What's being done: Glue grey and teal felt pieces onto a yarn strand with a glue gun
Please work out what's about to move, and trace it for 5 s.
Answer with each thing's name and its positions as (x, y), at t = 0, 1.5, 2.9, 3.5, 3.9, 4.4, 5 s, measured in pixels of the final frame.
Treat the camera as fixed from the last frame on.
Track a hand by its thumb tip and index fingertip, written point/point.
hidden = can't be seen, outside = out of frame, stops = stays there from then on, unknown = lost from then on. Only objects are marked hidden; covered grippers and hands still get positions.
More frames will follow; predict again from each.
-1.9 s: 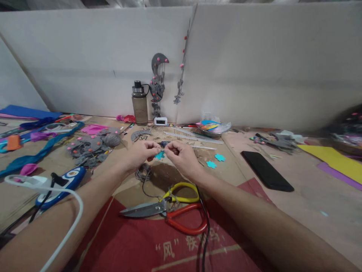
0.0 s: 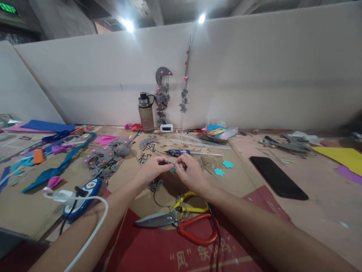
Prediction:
teal and grey felt flower: (173, 168) (170, 166) (130, 138) (155, 146) (154, 146) (155, 147) (156, 149)
blue hot glue gun: (178, 153) (178, 153) (178, 153) (182, 155) (189, 142) (182, 141) (177, 146)
left hand: (174, 166)/(173, 168) (168, 165)/(171, 168) (128, 138)/(124, 140) (155, 144)/(152, 146) (153, 144)/(151, 146) (155, 145)/(153, 147) (155, 147)/(155, 148)
right hand: (177, 164)/(177, 167) (174, 165)/(170, 163) (228, 246)/(196, 235) (185, 163)/(187, 160) (189, 149)/(190, 149) (180, 153)/(180, 141) (178, 158)/(177, 151)

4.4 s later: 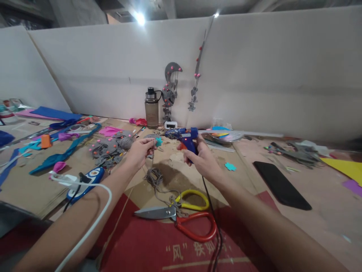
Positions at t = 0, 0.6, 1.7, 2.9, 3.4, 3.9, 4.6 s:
blue hot glue gun: (187, 138) (180, 143) (180, 143) (180, 144) (180, 143) (182, 150) hidden
right hand: (184, 150)/(185, 138) (181, 154)/(180, 147) (180, 155)/(180, 147) (179, 155)/(179, 147) (180, 155)/(180, 147) (184, 156)/(186, 158) (171, 150)/(174, 148)

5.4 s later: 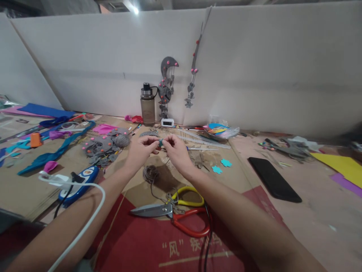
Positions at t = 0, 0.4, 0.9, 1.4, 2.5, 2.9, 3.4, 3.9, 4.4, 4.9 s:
teal and grey felt flower: (161, 144) (159, 145) (159, 145) (160, 145) (161, 148) (160, 148) (163, 148) (147, 139) (136, 134) (147, 135)
left hand: (161, 141)/(161, 141) (159, 140)/(159, 142) (160, 140)/(159, 142) (160, 141)/(159, 142) (161, 144)/(160, 146) (159, 141)/(159, 146) (163, 143)/(161, 145) (147, 136)/(147, 138) (135, 131)/(133, 135) (146, 133)/(144, 134)
right hand: (163, 141)/(164, 143) (162, 141)/(162, 145) (162, 141)/(163, 146) (162, 142)/(165, 146) (163, 145)/(164, 149) (162, 145)/(164, 149) (163, 144)/(164, 148) (160, 146)/(160, 150) (155, 165)/(156, 171) (179, 158)/(185, 158)

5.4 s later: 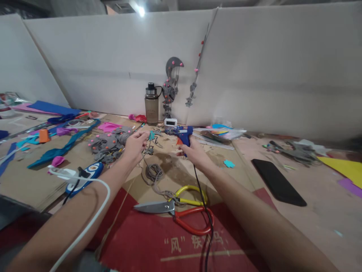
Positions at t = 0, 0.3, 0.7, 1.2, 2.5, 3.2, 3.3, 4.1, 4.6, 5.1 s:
teal and grey felt flower: (152, 135) (152, 135) (154, 137) (155, 137) (154, 137) (155, 138) (155, 138) (161, 141) (165, 142) (166, 144)
blue hot glue gun: (182, 134) (176, 135) (174, 137) (174, 137) (174, 138) (175, 138) (175, 138) (178, 145) (185, 148) (185, 148)
left hand: (151, 133)/(148, 135) (151, 133)/(148, 135) (153, 133)/(150, 136) (153, 134)/(151, 136) (154, 134)/(151, 135) (154, 134)/(151, 136) (154, 134)/(152, 136) (161, 137)/(160, 140) (162, 139)/(162, 139) (166, 141)/(165, 143)
right hand: (180, 146)/(178, 140) (174, 147)/(171, 144) (173, 149)/(169, 147) (172, 148)/(170, 146) (172, 149)/(169, 149) unknown

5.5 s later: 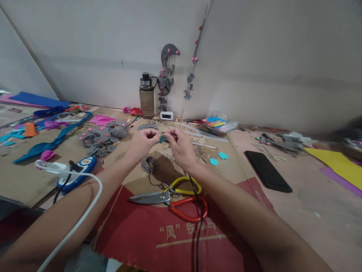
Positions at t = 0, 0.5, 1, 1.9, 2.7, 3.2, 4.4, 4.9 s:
teal and grey felt flower: (162, 138) (163, 139) (164, 140) (163, 139) (138, 129) hidden (150, 129) (150, 130)
blue hot glue gun: (179, 140) (179, 140) (179, 140) (179, 140) (179, 140) hidden (185, 124) (175, 129)
left hand: (162, 137)/(161, 137) (162, 137)/(161, 139) (163, 136)/(164, 138) (159, 142)/(162, 142) (136, 126)/(135, 127) unknown
right hand: (165, 134)/(165, 137) (164, 135)/(165, 138) (167, 135)/(169, 139) (164, 140)/(164, 143) (173, 128)/(169, 134) (165, 175)/(150, 176) (182, 137)/(184, 132) (169, 142)/(170, 136)

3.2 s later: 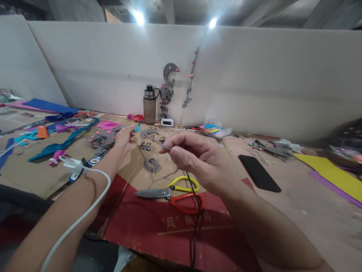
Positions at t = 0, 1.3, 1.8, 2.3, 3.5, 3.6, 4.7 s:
blue hot glue gun: hidden (184, 130) (174, 134) (170, 136) stops
right hand: (169, 154)/(159, 156) (182, 140)/(184, 136) (170, 143)/(171, 138) (167, 145)/(167, 139) stops

